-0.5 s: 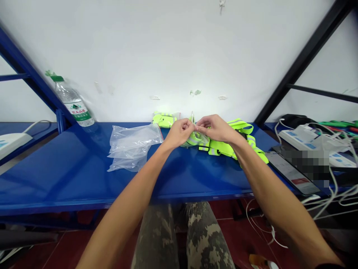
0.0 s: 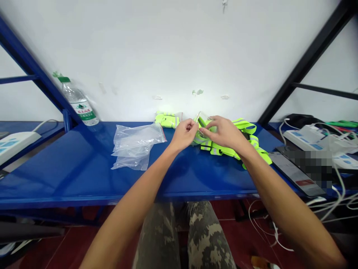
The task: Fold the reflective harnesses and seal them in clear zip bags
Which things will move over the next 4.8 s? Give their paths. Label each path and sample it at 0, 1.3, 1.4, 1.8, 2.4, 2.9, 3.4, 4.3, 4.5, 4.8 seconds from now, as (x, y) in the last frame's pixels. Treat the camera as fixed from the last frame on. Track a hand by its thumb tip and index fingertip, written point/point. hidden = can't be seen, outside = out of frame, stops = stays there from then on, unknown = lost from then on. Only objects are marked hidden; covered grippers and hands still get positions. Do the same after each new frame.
neon yellow reflective harness: (201, 133) (217, 123) (213, 128) (205, 139) (199, 145) (197, 144) (206, 136) (218, 123) stops
neon yellow reflective harness: (167, 120) (167, 120) (167, 120) (167, 120) (167, 120) (167, 120) (167, 120) (167, 120) (164, 119) (159, 118)
clear zip bag: (199, 129) (141, 132) (141, 132) (141, 132) (141, 132) (141, 132) (141, 132) (141, 132) (138, 138) (137, 143)
clear zip bag: (169, 120) (169, 120) (169, 120) (169, 120) (169, 120) (169, 120) (169, 120) (169, 120) (166, 119) (160, 117)
left hand: (200, 126)/(196, 132) (136, 117)/(115, 102) (161, 117)/(151, 105) (205, 119)/(208, 121) (198, 117)/(200, 120) (195, 117)/(199, 120) (193, 117)/(194, 116) (161, 116)/(168, 108) (159, 140)/(156, 130) (166, 135)/(157, 135)
right hand: (203, 130)/(205, 131) (240, 115)/(241, 113) (233, 114)/(234, 114) (222, 121)/(220, 119) (213, 134)/(201, 130) (210, 134)/(207, 132) (225, 121)/(226, 116) unknown

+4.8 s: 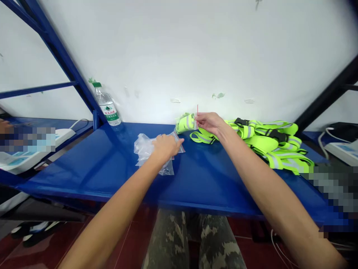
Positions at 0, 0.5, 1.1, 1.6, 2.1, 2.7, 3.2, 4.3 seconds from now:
neon yellow reflective harness: (187, 123) (216, 143) (214, 134) (224, 133) (225, 134) (233, 140) (248, 147) (237, 152)
clear zip bag: (157, 146) (164, 144) stops
clear zip bag: (188, 123) (215, 143) (216, 136) (224, 135) (225, 136) (216, 139) (213, 136) (192, 140)
left hand: (184, 138)/(174, 138) (213, 128)/(210, 134) (218, 143)/(211, 143) (219, 137)/(216, 143) (226, 140)/(223, 146) (202, 127)/(201, 125) (202, 127)/(199, 120) (217, 137)/(218, 133)
right hand: (194, 121)/(196, 116) (208, 138)/(211, 132) (212, 141)/(216, 136) (223, 134)/(225, 131) (219, 142)/(219, 143) (258, 135)/(253, 138) (269, 140)/(267, 146) (250, 153)/(244, 151)

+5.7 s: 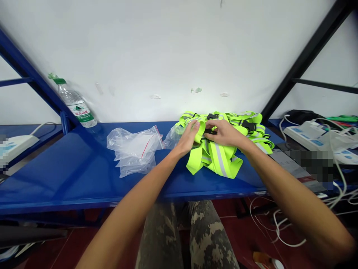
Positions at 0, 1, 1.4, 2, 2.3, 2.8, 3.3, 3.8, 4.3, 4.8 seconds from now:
neon yellow reflective harness: (214, 152) (210, 149) (210, 143) (205, 144) (201, 143) (216, 132) (206, 126) (206, 126) (206, 126) (209, 131)
clear zip bag: (173, 136) (170, 138) (164, 122) (140, 132) (146, 136) (144, 131) (132, 130) stops
pile of clear zip bags: (134, 152) (134, 152) (134, 152) (134, 152) (131, 152) (129, 149) (118, 150) stops
right hand: (206, 135)/(203, 131) (201, 161)/(201, 150) (210, 142)/(208, 138) (196, 151)/(190, 126) (188, 139)/(186, 132) (221, 111)/(221, 105) (201, 142)/(199, 132) (202, 134)/(200, 127) (207, 133)/(207, 137) (218, 137)/(219, 132)

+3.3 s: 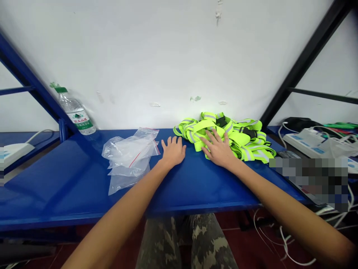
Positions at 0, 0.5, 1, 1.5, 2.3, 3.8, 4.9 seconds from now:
neon yellow reflective harness: (206, 134) (206, 134) (206, 134) (210, 138) (202, 145) (194, 141) (185, 137)
left hand: (185, 145)/(182, 138) (179, 142)/(179, 138) (193, 148)/(191, 150) (194, 147)/(193, 149) (193, 142)/(193, 128) (187, 142)/(192, 134) (160, 119)/(154, 115)
right hand: (202, 149)/(199, 139) (203, 141)/(201, 134) (208, 141)/(208, 145) (219, 144)/(220, 139) (193, 144)/(193, 125) (202, 133)/(202, 129) (189, 158)/(187, 156)

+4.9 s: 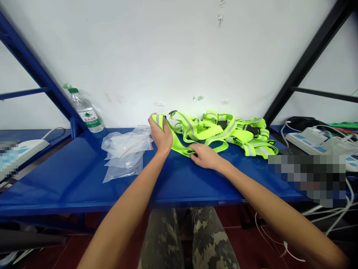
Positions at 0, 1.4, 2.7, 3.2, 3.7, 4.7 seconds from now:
neon yellow reflective harness: (187, 134) (202, 134) (193, 90) (188, 111) (184, 130) (174, 95)
left hand: (164, 118)/(158, 115) (183, 130)/(176, 118) (99, 2)/outside unknown
right hand: (191, 155)/(189, 154) (213, 121)/(217, 112) unknown

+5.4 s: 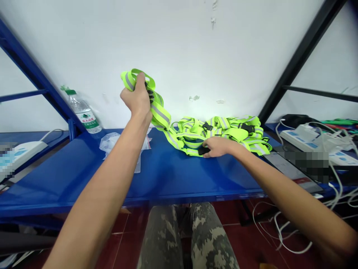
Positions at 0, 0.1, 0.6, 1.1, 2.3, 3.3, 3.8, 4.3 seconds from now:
neon yellow reflective harness: (165, 120) (169, 128) (204, 126) (199, 137) (203, 143) (197, 138) (199, 140) (196, 133)
left hand: (147, 71)/(149, 90) (149, 73)/(148, 90) (179, 105)/(179, 93) (171, 83)/(175, 90) (202, 130)/(201, 115) (194, 118)/(189, 108) (214, 134)/(209, 115) (195, 119)/(192, 100)
right hand: (205, 157)/(204, 149) (213, 156)/(207, 151) (254, 80)/(253, 82) (219, 102)/(223, 110) (221, 98)/(218, 104) (216, 142)/(223, 136) (212, 129)/(213, 126) (217, 135)/(223, 131)

